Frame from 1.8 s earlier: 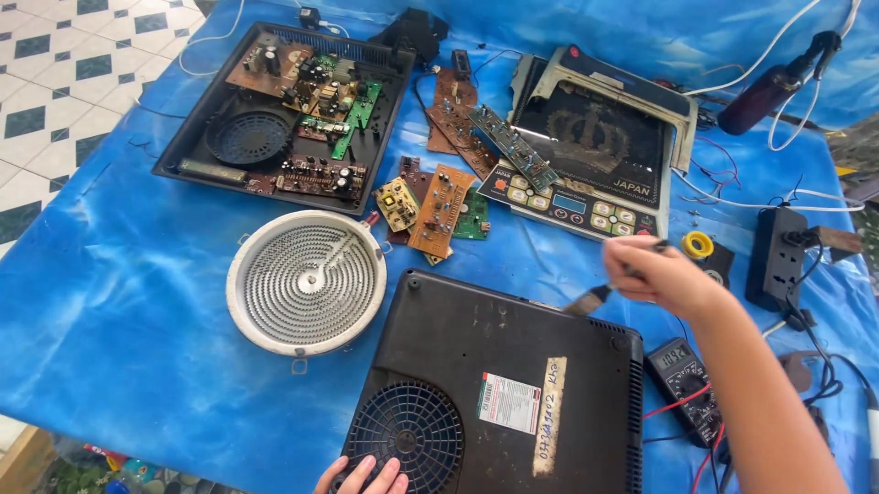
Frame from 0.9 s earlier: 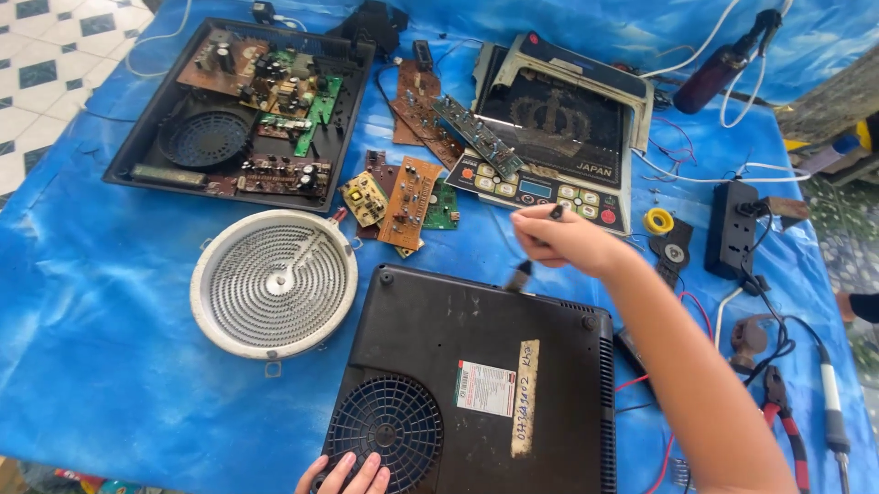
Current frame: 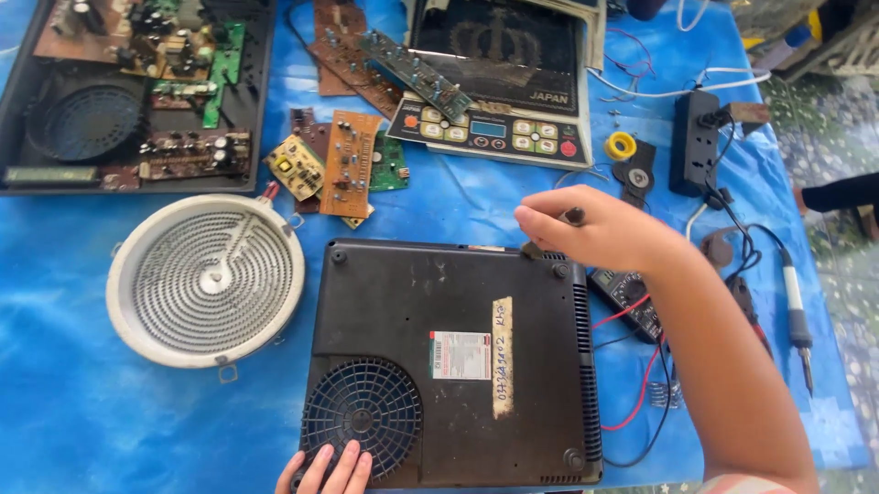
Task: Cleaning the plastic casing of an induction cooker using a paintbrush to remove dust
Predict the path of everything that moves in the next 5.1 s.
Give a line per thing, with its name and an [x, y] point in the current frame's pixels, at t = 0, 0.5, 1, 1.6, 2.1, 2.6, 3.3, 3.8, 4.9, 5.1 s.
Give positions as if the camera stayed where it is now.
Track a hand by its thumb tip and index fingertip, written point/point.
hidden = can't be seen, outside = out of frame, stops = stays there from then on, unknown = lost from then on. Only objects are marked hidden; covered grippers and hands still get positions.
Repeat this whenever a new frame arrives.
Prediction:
small paintbrush: [549, 236] [574, 453] [500, 436] [421, 419] [597, 344] [636, 314] [624, 318] [656, 332] [651, 308] [650, 307]
left hand: [375, 478]/[366, 455] [352, 481]/[370, 453] [352, 492]/[374, 455] [351, 491]/[373, 457] [331, 441]/[361, 417] [446, 316]/[471, 299] stops
right hand: [516, 211]/[553, 246] [534, 452]/[530, 471] outside [442, 452]/[410, 443] [599, 337]/[582, 317] [650, 320]/[620, 325] [624, 317]/[614, 313] [694, 309]/[628, 319] [731, 294]/[649, 306] [734, 293]/[653, 306]

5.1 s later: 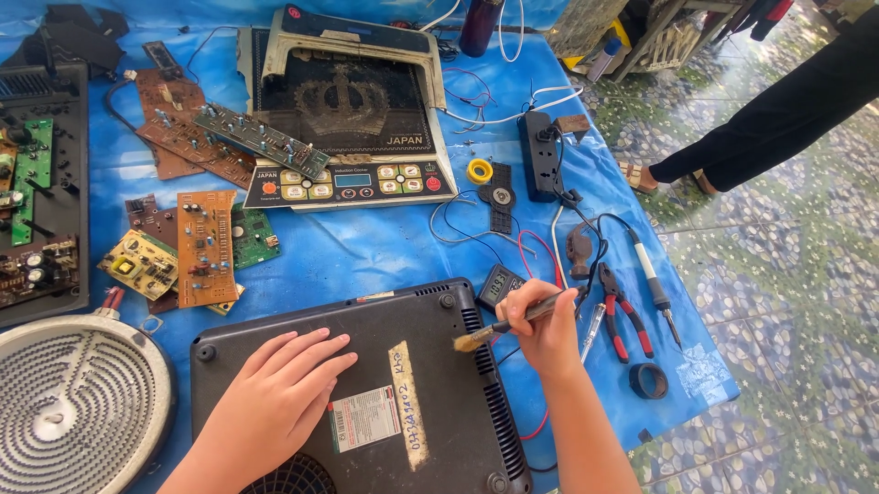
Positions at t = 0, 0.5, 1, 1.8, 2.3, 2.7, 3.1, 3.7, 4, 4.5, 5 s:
small paintbrush: [510, 321] [514, 334] [511, 330] [488, 345] [501, 330] [521, 358] [538, 340] [542, 317] [525, 303] [526, 307] [526, 318]
right hand: [568, 292]/[513, 319] [563, 310]/[508, 336] [558, 308]/[506, 333] [494, 364]/[464, 360] [495, 342]/[477, 348] [541, 349]/[504, 371] [564, 346]/[528, 348] [583, 289]/[549, 315] [551, 266]/[526, 301] [549, 270]/[528, 305] [543, 297]/[518, 326]

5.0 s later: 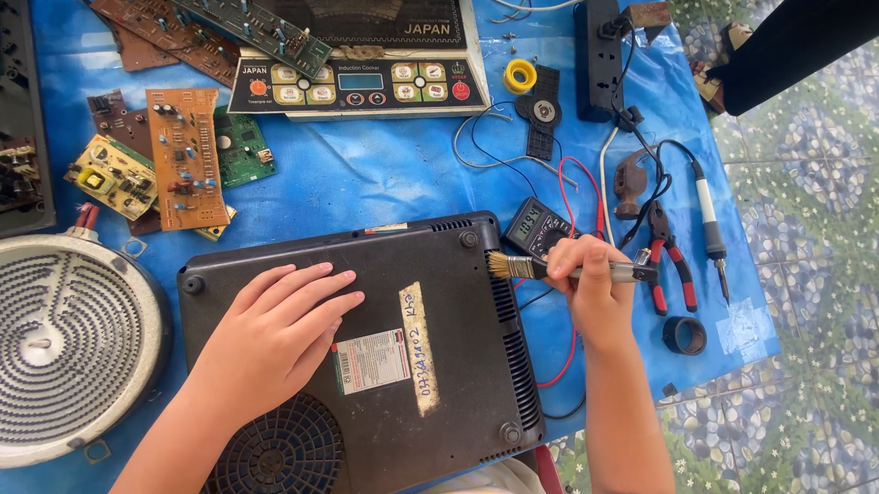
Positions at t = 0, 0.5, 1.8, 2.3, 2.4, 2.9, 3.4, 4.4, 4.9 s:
small paintbrush: [567, 270] [564, 268] [567, 266] [571, 259] [575, 260] [568, 262] [560, 270] [486, 393] [523, 330]
left hand: [331, 325]/[361, 296] [330, 326]/[360, 296] [332, 326]/[361, 296] [331, 324]/[362, 296] [331, 324]/[362, 296] [332, 324]/[362, 296] [331, 327]/[360, 297] [381, 387]/[405, 324] [380, 320]/[410, 307]
right hand: [595, 248]/[555, 278] [592, 245]/[552, 275] [611, 239]/[569, 272] [612, 223]/[576, 259] [607, 226]/[572, 260] [618, 236]/[577, 265] [601, 234]/[565, 265] [561, 376]/[501, 376] [602, 314]/[550, 326]

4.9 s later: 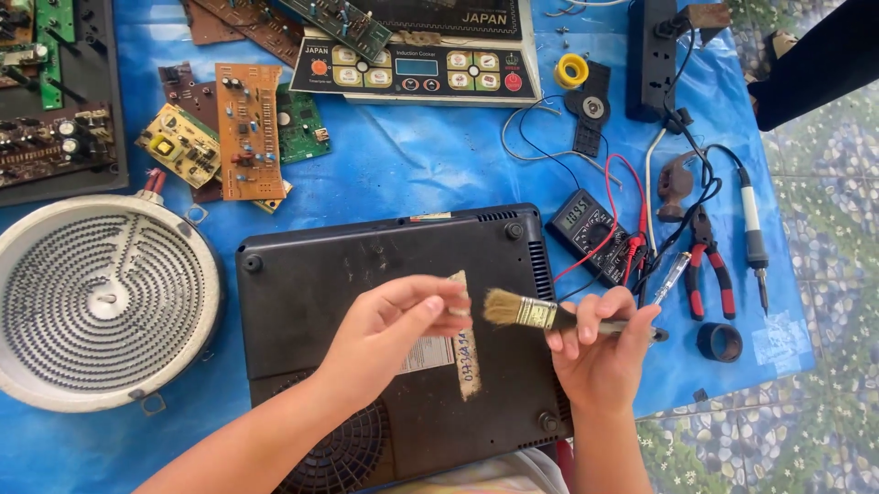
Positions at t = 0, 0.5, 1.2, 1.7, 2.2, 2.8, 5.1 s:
small paintbrush: [571, 320] [543, 329] [538, 326] [538, 322] [548, 310] [550, 310] outside
black plastic cooker casing with label: [400, 343] [400, 343] [400, 343] [400, 343] [400, 343] [400, 343] [398, 404]
left hand: [437, 299]/[465, 288] [456, 325]/[473, 307] [459, 336]/[461, 337] [454, 333]/[456, 330] [447, 323]/[455, 323] [421, 289]/[446, 253] unknown
right hand: [653, 310]/[601, 318] [611, 322]/[559, 326] [577, 327]/[559, 298] [574, 316]/[557, 296] [600, 297]/[575, 282] [608, 313]/[593, 275] outside/[658, 439]

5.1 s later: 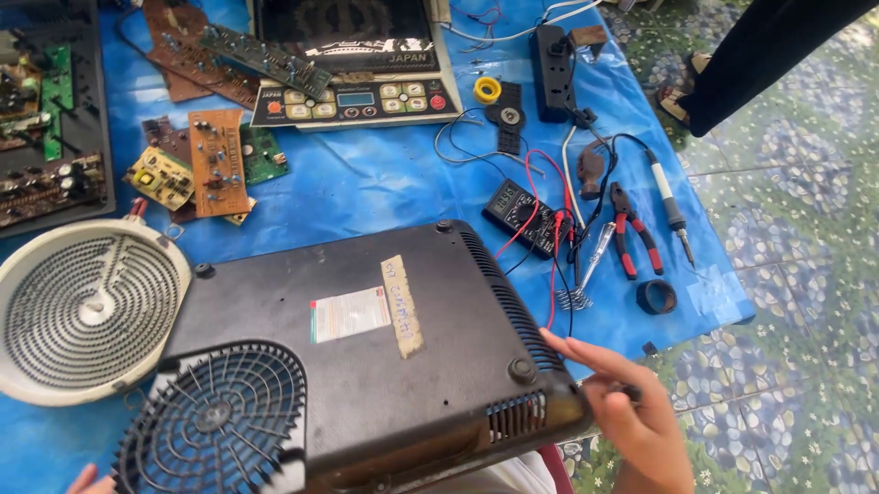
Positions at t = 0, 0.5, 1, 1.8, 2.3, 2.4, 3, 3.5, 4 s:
small paintbrush: [621, 392] [615, 286] [543, 226] [514, 231] [505, 323] [510, 306] [502, 301] [465, 216] [304, 234]
black plastic cooker casing with label: [350, 343] [305, 283] [322, 203] [349, 284] [370, 286] [372, 282] [377, 279] [376, 274] [372, 269]
right hand: [610, 393]/[570, 341] [577, 260]/[580, 258] [524, 200]/[533, 145] [500, 211]/[469, 190] [480, 316]/[467, 292] [487, 299]/[471, 282] [487, 296]/[467, 288] [492, 212]/[463, 209] [282, 250]/[277, 252]

